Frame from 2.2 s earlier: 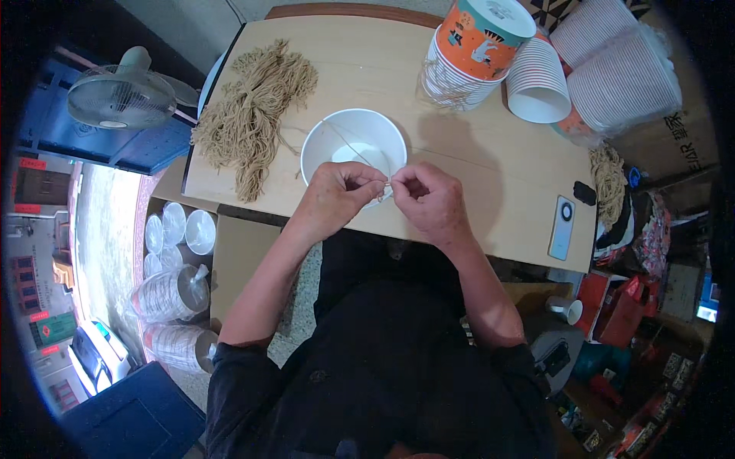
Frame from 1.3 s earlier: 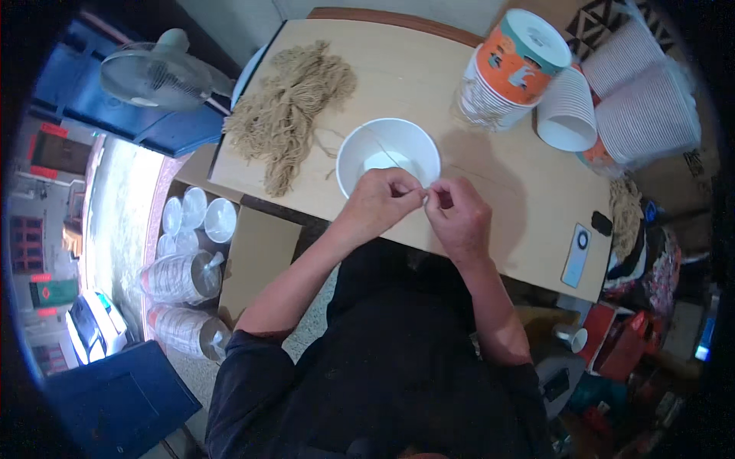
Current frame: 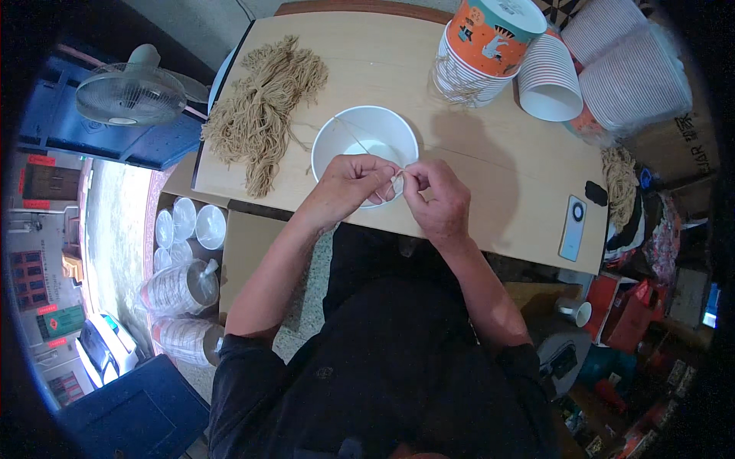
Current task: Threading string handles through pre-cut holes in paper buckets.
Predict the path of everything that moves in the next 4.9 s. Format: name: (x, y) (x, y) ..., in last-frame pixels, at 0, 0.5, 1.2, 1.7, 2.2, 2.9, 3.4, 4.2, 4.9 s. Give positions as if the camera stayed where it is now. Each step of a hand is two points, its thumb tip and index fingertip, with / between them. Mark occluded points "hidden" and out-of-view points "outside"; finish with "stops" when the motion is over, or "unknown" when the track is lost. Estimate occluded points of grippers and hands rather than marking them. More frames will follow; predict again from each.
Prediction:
orange paper bucket with white interior: (365, 150) (365, 150) (365, 150) (365, 150) (365, 150) (365, 150) (365, 150) (359, 204) (361, 202)
tan piece of string: (365, 149) (365, 149) (366, 149) (363, 146) (365, 146) (368, 145) (370, 146) (384, 172) (385, 173)
left hand: (390, 169)/(398, 176) (392, 178)/(392, 178) (392, 174)/(390, 182) (394, 176)/(397, 166) (388, 174)/(390, 173) (382, 162)/(384, 163) (376, 160)/(379, 161) (378, 170)/(378, 169) (375, 166)/(377, 166)
right hand: (409, 176)/(413, 171) (406, 175)/(412, 171) (406, 174)/(412, 170) (402, 178)/(406, 173) (400, 179)/(404, 174) (401, 179)/(402, 164) (387, 186)/(390, 182) (388, 183)/(388, 183) (394, 186)/(398, 183)

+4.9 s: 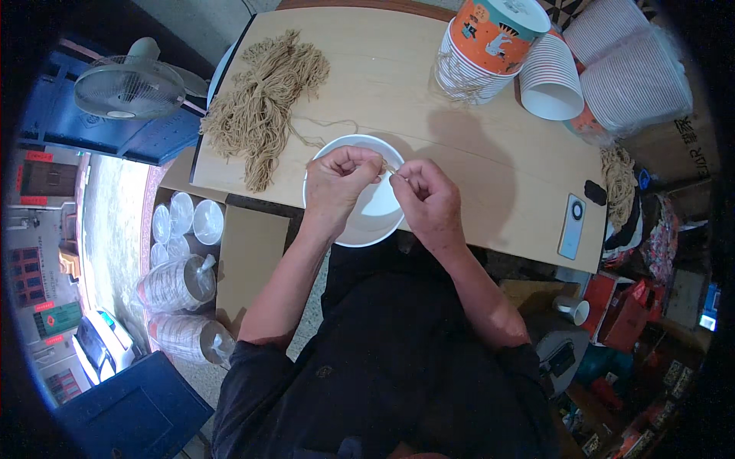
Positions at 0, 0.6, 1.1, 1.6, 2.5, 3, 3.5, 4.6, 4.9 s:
tan piece of string: (387, 168) (391, 167) (392, 170) (393, 171) (394, 174) (395, 171) (393, 172) (395, 178) (395, 181)
left hand: (377, 160)/(379, 161) (384, 165)/(385, 166) (385, 163)/(385, 162) (383, 163)/(384, 163) (386, 169)/(387, 168) (387, 170)/(388, 170) (381, 167)/(382, 165) (383, 173)/(384, 165) (384, 174)/(382, 165)

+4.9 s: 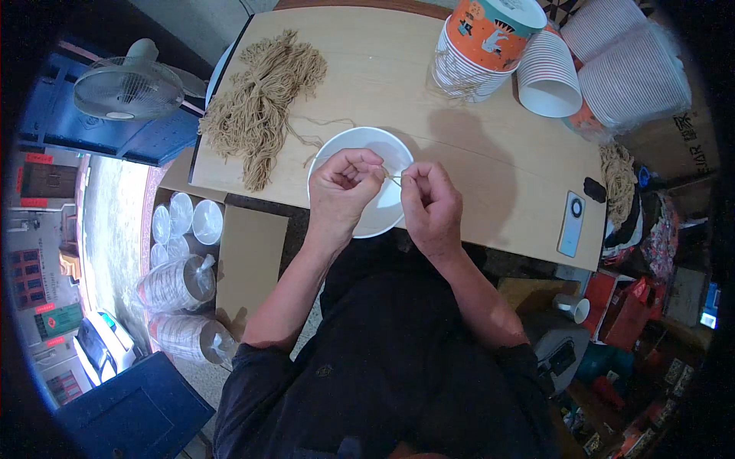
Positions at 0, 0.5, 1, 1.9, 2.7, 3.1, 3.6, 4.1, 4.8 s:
orange paper bucket with white interior: (366, 186) (368, 186) (381, 166) (364, 154) (346, 169) (344, 188) (344, 163) (343, 171) (395, 189)
tan piece of string: (392, 178) (388, 178) (383, 160) (364, 151) (351, 155) (348, 164) (342, 133) (337, 126) (393, 113)
left hand: (380, 171)/(378, 162) (375, 169)/(371, 159) (347, 122)/(357, 107) (304, 97)/(310, 83) (317, 112)/(333, 74) (351, 132)/(379, 121) (279, 55)/(306, 40) (272, 53)/(297, 37) (350, 59)/(368, 38)
right hand: (405, 178)/(409, 179) (402, 188)/(406, 187) (406, 189)/(410, 169) (409, 183)/(406, 179) (390, 176)/(381, 172) (383, 183)/(378, 177) (390, 188)/(375, 176) (386, 189)/(392, 167) (455, 186)/(458, 178)

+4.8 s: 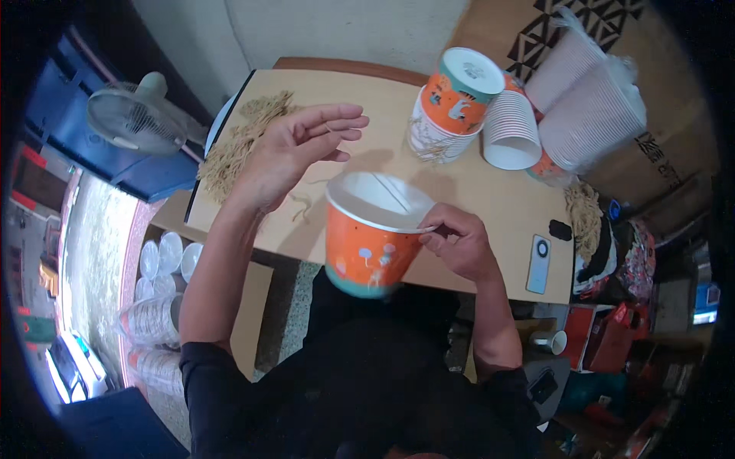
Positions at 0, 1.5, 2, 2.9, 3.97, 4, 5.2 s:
orange paper bucket with white interior: (373, 235) (468, 75) (456, 91) (465, 91) stops
tan piece of string: (373, 176) (430, 82) hidden hidden hidden hidden hidden
left hand: (343, 132)/(357, 114) (438, 60)/(433, 60) (414, 105)/(414, 105) (309, 252)/(310, 245) (312, 240)/(314, 233) (314, 238)/(316, 232) (327, 222)/(330, 214)
right hand: (423, 234)/(425, 227) (485, 67)/(492, 43) (481, 75)/(480, 65) (338, 200)/(340, 192) (354, 198)/(358, 198) (355, 197)/(359, 198) (344, 203)/(349, 206)

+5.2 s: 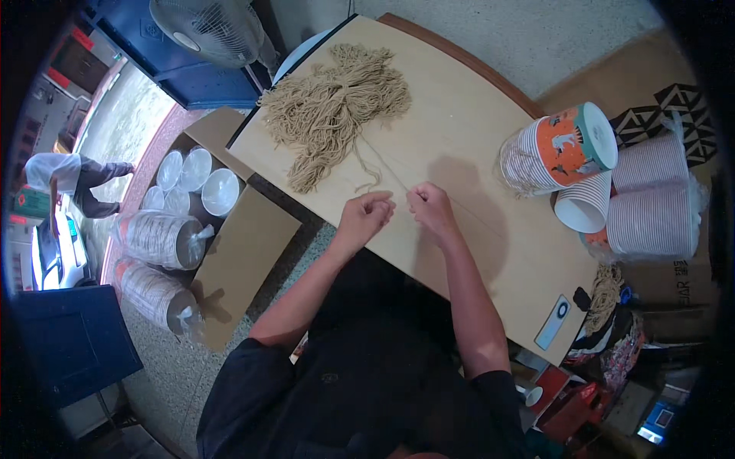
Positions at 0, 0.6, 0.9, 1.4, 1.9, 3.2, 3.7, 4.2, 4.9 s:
tan piece of string: (384, 163) (384, 161) (388, 165) (388, 169) (386, 178) (465, 322) (450, 355) (442, 283) (452, 276)
left hand: (389, 206)/(393, 199) (389, 177)/(390, 172) (376, 196)/(383, 190) (374, 210)/(381, 205) (389, 204)/(394, 209) (464, 356)/(464, 359) (436, 377)/(439, 381) (435, 254)/(450, 268) (433, 249)/(452, 263)
right hand: (411, 194)/(414, 197) (406, 200)/(413, 200) (411, 200)/(414, 204) (415, 204)/(422, 205) (403, 216)/(401, 225) (492, 300)/(454, 272) (452, 401)/(447, 318) (451, 313)/(475, 300) (454, 288)/(468, 282)

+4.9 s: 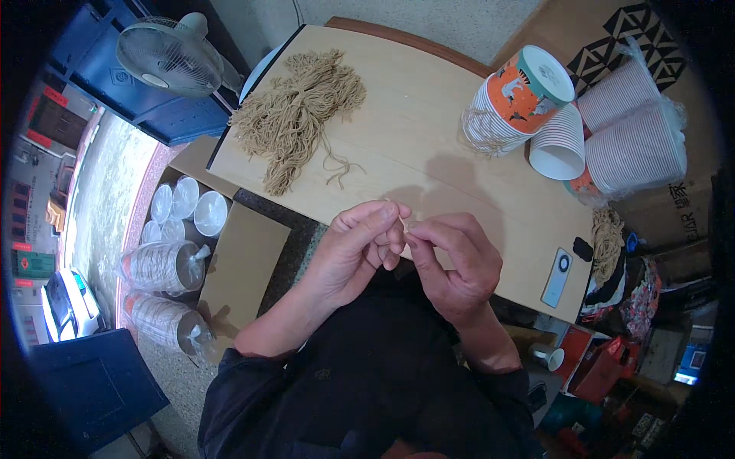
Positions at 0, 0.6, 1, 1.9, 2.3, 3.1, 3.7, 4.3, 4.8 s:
tan piece of string: (405, 226) (418, 234) (424, 244) (426, 242) (411, 236) (420, 251) (424, 253) (430, 249) (432, 246)
left hand: (383, 205)/(406, 216) (411, 238)/(415, 225) (414, 246)/(415, 245) (415, 243)/(415, 245) (401, 237)/(403, 236) (409, 252)/(412, 252) (413, 253)/(415, 253) (415, 250)/(415, 247) (413, 248)/(412, 243)
right hand: (410, 238)/(419, 226) (428, 236)/(430, 227) (431, 245)/(440, 240) (450, 235)/(456, 235) (476, 403)/(460, 404) (428, 253)/(435, 243) (434, 253)/(446, 247) (442, 248)/(449, 250) (461, 231)/(459, 256)

